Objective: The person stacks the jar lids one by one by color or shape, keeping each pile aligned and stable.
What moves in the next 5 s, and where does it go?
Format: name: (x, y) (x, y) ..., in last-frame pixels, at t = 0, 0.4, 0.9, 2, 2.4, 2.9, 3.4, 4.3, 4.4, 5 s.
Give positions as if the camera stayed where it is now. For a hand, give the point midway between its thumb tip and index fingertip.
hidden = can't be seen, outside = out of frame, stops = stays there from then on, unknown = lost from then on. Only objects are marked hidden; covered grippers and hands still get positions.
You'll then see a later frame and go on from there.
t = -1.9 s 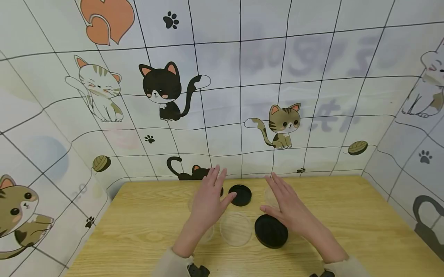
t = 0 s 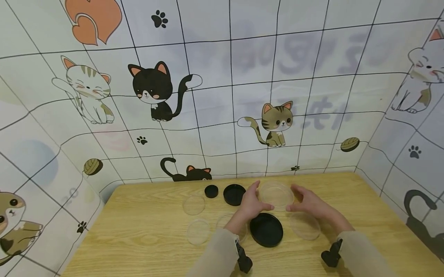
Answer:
largest clear plastic lid: (277, 196) (277, 196) (278, 196) (277, 188) (268, 195) (246, 218) (232, 238) (211, 266) stops
left hand: (270, 194) (272, 194) (271, 196) (271, 192) (259, 198) (237, 221) (222, 242) (199, 270) stops
right hand: (292, 196) (291, 197) (290, 196) (293, 191) (285, 198) (263, 219) (250, 236) (231, 255) stops

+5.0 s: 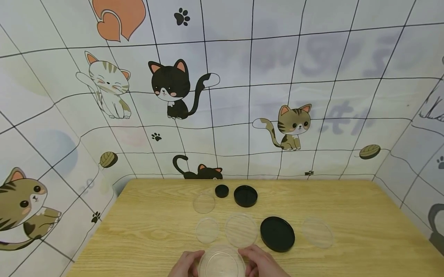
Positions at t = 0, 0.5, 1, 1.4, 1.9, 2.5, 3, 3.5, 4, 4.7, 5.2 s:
large clear plastic lid: (242, 230) (242, 230) (242, 230) (242, 230) (242, 230) (240, 231) (241, 229) (238, 228) (226, 248) (216, 263) (216, 264)
left hand: (208, 269) (208, 254) (225, 217) (230, 219) (231, 223) (232, 227) (233, 225) (229, 224) (217, 243) (209, 262) (210, 264)
right hand: (242, 255) (248, 256) (257, 223) (255, 224) (254, 228) (253, 229) (253, 227) (251, 226) (241, 244) (231, 261) (231, 263)

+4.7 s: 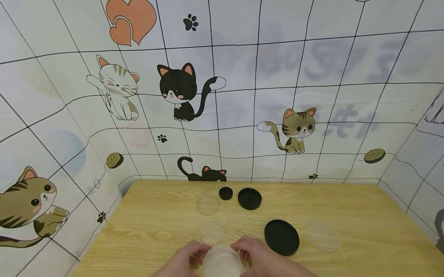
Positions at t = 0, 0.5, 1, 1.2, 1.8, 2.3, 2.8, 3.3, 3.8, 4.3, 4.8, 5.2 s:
left hand: (214, 263) (215, 265) (214, 266) (214, 266) (213, 263) (227, 254) (266, 231) (286, 217) (307, 219) (316, 225) (316, 227) (316, 230)
right hand: (236, 263) (236, 265) (234, 268) (233, 269) (238, 263) (253, 248) (286, 232) (319, 224) (332, 227) (336, 236) stops

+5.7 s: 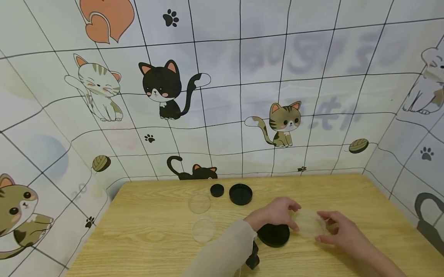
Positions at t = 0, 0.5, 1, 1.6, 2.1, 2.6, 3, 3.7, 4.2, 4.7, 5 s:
medium clear plastic lid: (309, 223) (303, 219) (283, 222) (257, 238) (238, 252) (220, 262) (213, 263) stops
left hand: (303, 219) (296, 216) (276, 218) (249, 236) (230, 251) (213, 260) (206, 264) (205, 264) (204, 265) (204, 264) (203, 259)
right hand: (320, 225) (313, 222) (296, 222) (270, 238) (251, 251) (232, 259) (226, 263) (224, 263) (223, 263) (224, 261) (225, 255)

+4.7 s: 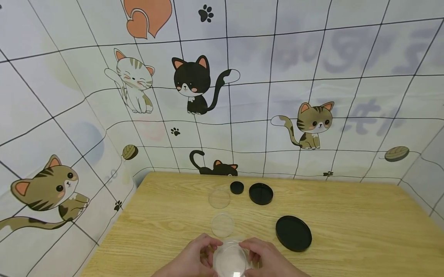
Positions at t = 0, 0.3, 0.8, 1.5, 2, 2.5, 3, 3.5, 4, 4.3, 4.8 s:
small clear plastic lid: (219, 198) (219, 198) (219, 198) (219, 198) (219, 198) (219, 198) (221, 198) (222, 198) (223, 205) (224, 213) (229, 228)
left hand: (223, 259) (222, 254) (217, 226) (217, 199) (212, 195) (214, 198) (215, 201) (216, 199) (216, 206) (217, 214) (223, 230)
right hand: (244, 259) (245, 253) (246, 226) (236, 206) (233, 199) (230, 198) (229, 200) (230, 199) (231, 207) (232, 214) (240, 230)

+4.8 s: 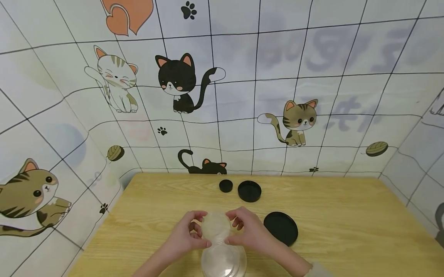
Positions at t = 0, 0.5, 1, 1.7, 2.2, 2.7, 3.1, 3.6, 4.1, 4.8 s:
small clear plastic lid: (216, 227) (219, 247) (218, 255) stops
left hand: (211, 229) (214, 249) (213, 258) (213, 260) (214, 260) (214, 260) (214, 261) (213, 259) (204, 225) (204, 222)
right hand: (228, 228) (231, 248) (230, 255) (230, 258) (230, 259) (231, 260) (230, 259) (230, 257) (226, 220) (223, 221)

